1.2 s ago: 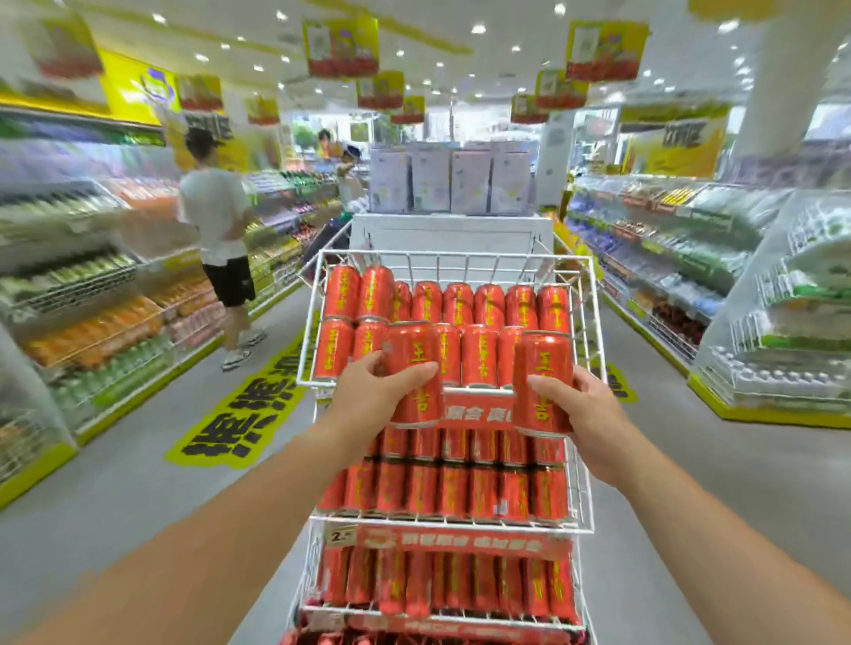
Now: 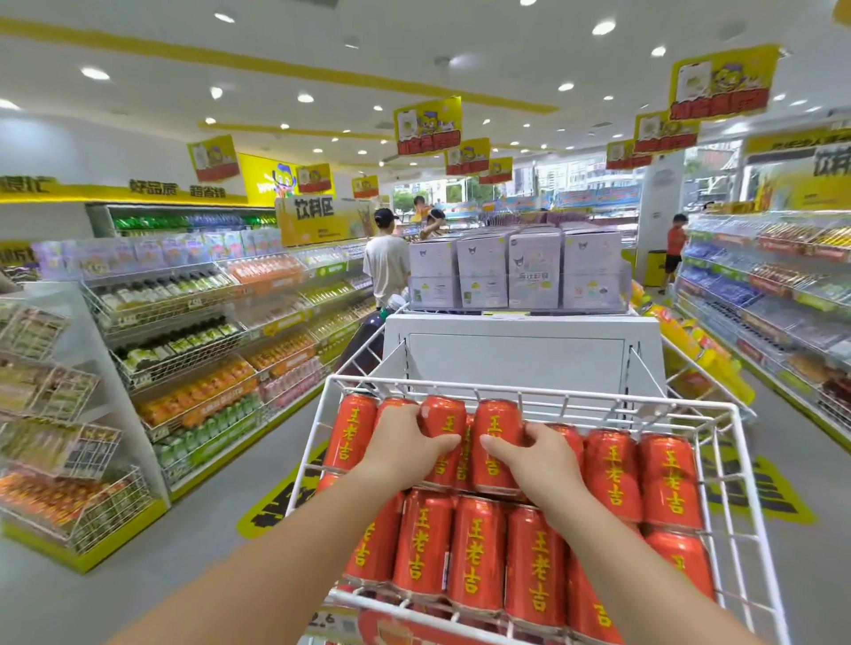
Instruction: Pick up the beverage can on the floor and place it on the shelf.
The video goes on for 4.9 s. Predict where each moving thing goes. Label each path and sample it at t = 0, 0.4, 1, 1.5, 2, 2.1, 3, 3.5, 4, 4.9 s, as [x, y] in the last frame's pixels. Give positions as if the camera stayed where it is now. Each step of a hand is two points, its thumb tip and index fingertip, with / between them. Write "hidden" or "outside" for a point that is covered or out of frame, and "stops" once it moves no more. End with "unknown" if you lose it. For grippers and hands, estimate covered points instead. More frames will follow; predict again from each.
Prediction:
left hand: [460, 438]/[438, 442] [458, 435]/[429, 398] [444, 452]/[407, 395] [425, 632]/[402, 515] outside outside outside outside outside outside
right hand: [473, 437]/[506, 430] [475, 445]/[508, 425] [473, 467]/[510, 419] [471, 607]/[522, 519] outside outside outside outside outside outside

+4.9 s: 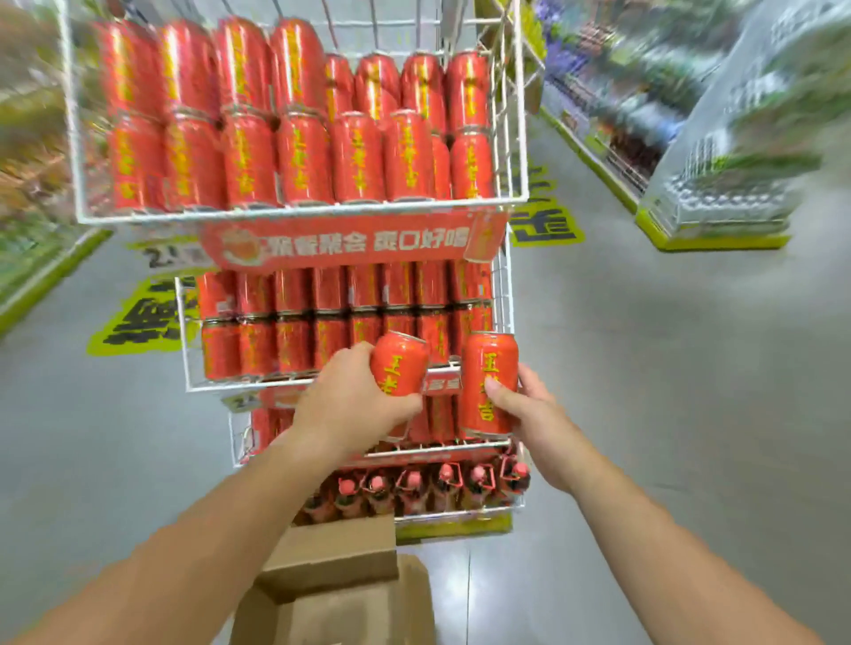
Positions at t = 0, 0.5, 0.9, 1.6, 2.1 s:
red beverage can with yellow lettering: [396, 382] [215, 133] [271, 3] [353, 40] [357, 53]
red beverage can with yellow lettering: [488, 384] [391, 145] [412, 60] [416, 62] [409, 77]
left hand: [425, 397]/[390, 375] [269, 172]/[221, 145] [308, 34]/[260, 29] [379, 47]/[323, 5] [381, 49]/[327, 28]
right hand: [483, 386]/[481, 367] [359, 109]/[406, 129] [400, 25]/[429, 38] [407, 24]/[425, 54] [408, 49]/[432, 62]

